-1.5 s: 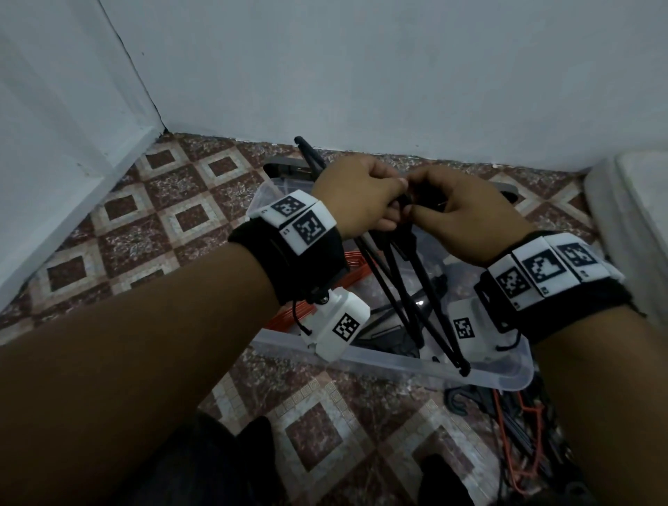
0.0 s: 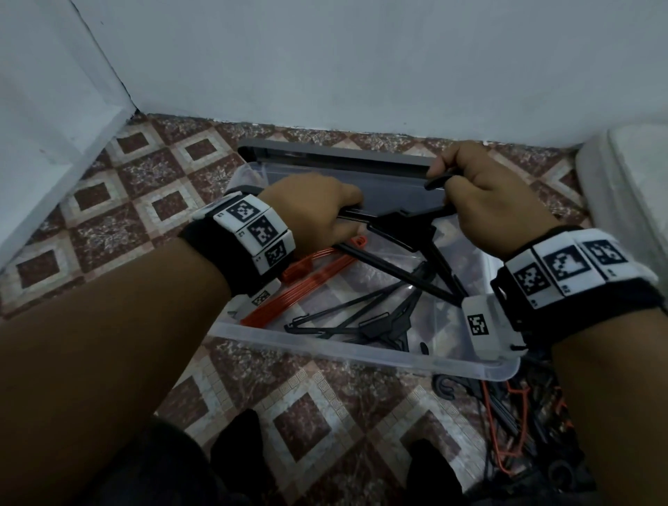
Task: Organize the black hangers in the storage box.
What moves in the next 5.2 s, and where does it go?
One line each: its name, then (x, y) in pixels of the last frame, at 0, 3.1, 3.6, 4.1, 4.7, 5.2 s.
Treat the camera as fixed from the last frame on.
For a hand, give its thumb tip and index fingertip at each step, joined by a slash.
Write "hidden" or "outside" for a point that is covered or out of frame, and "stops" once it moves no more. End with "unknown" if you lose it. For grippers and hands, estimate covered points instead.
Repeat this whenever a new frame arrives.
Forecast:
small bunch of black hangers: (405, 235) hidden hidden hidden (406, 267) (394, 314)
black plastic hanger: (381, 321) hidden hidden (396, 311) (396, 311) hidden

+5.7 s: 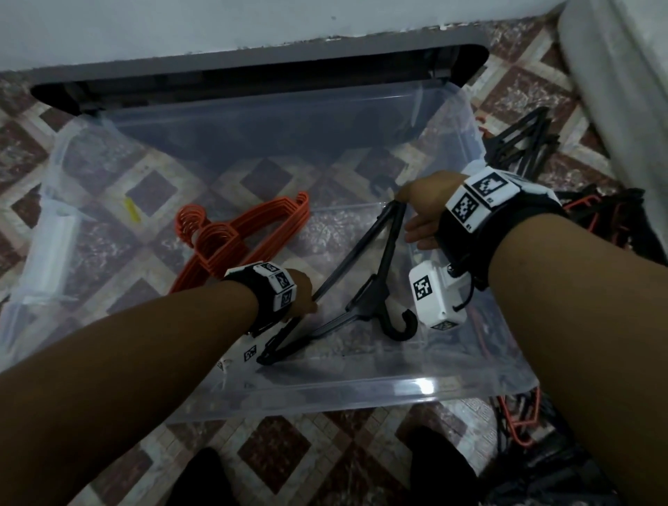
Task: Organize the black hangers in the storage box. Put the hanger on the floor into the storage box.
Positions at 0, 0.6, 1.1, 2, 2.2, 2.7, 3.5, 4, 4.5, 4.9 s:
large bundle of black hangers: hidden hidden hidden outside outside outside outside (637, 456) (667, 437) outside
red plastic hanger: hidden hidden outside outside (642, 323) outside outside outside outside outside
left hand: (317, 310)/(297, 313) (305, 286)/(294, 265) (424, 350)/(418, 294) (618, 395)/(586, 366) (614, 396)/(592, 374) (575, 390)/(547, 371) (625, 456)/(604, 406) (597, 429)/(548, 407) (645, 443)/(582, 392) outside
right hand: (394, 191)/(405, 205) (384, 164)/(389, 175) outside outside (644, 367)/(637, 359) outside outside (650, 459)/(666, 473) (642, 432)/(645, 429) outside

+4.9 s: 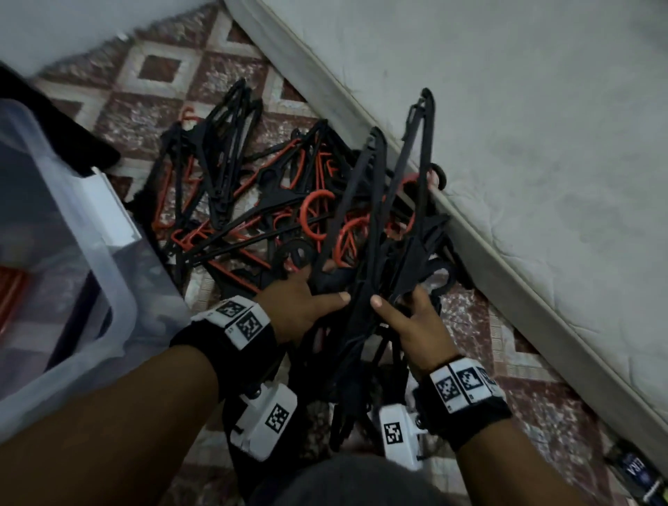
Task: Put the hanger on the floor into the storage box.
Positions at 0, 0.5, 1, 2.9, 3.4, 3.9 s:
large bundle of black hangers: (365, 276) (484, 133) hidden hidden hidden outside
red plastic hanger: (355, 219) hidden hidden hidden outside outside
left hand: (352, 295)/(336, 265) (397, 208)/(369, 175) unknown
right hand: (372, 298)/(386, 271) (433, 206)/(454, 153) unknown

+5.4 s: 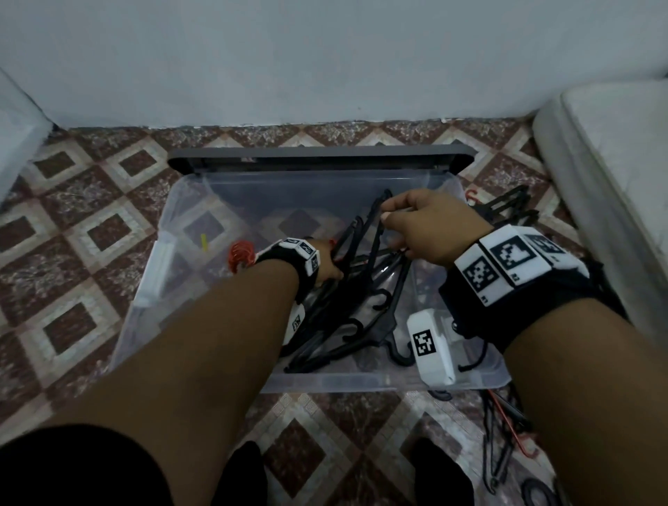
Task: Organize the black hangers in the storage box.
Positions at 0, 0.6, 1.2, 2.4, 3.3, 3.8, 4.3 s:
large bundle of black hangers: (339, 287) (333, 293) (390, 229) (349, 198) (373, 238) (381, 235) (409, 225)
left hand: (346, 275)/(333, 263) (299, 174)/(303, 202) (343, 275)/(321, 271) (264, 196)/(282, 220) (273, 251)/(275, 264) (262, 255)/(254, 258) (310, 265)/(306, 260)
right hand: (380, 212)/(380, 213) (389, 228)/(394, 229) (443, 172)/(427, 181) (481, 129)/(455, 136) (376, 184)/(366, 182) (383, 186)/(372, 178) (413, 169)/(405, 161)

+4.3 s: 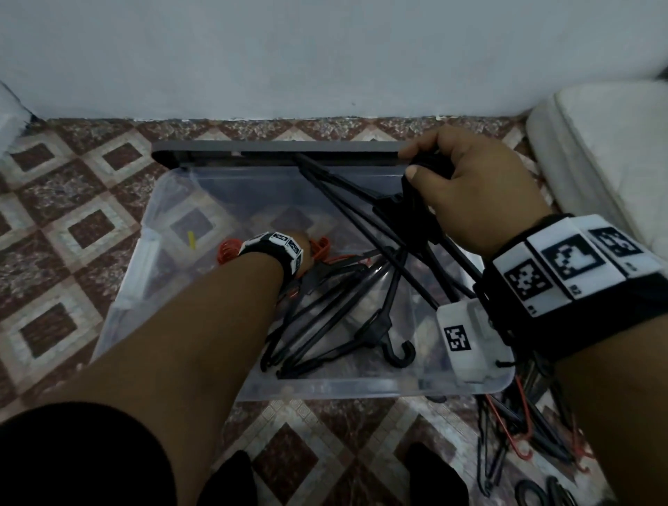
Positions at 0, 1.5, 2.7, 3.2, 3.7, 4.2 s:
large bundle of black hangers: (407, 224) (397, 289) (415, 246) (422, 254) (397, 288) (378, 292)
left hand: (303, 264)/(299, 259) (357, 213)/(362, 216) (282, 276)/(272, 269) (298, 191)/(293, 193) (313, 205)/(311, 224) (325, 225)/(336, 215)
right hand: (412, 165)/(404, 156) (364, 231)/(344, 197) (406, 174)/(400, 162) (412, 171)/(407, 159) (378, 196)/(371, 183) (341, 232)/(329, 195)

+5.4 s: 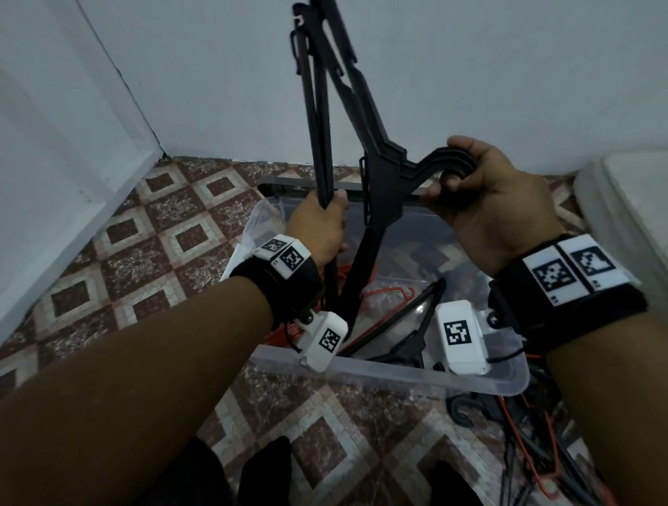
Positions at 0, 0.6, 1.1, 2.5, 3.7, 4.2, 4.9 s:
large bundle of black hangers: (374, 183) (403, 200) (380, 203) (426, 205) (374, 299) (373, 294) (380, 330)
left hand: (342, 188)/(344, 207) (365, 178)/(356, 197) (346, 184)/(338, 206) (368, 223)/(362, 206) (377, 298)/(370, 284) (353, 290)/(345, 289) (359, 317)/(353, 317)
right hand: (457, 192)/(445, 150) (452, 229)/(442, 210) (416, 230)/(407, 243) (395, 243)/(387, 226) (421, 310)/(427, 257) (395, 312)/(428, 269) (420, 292)/(418, 283)

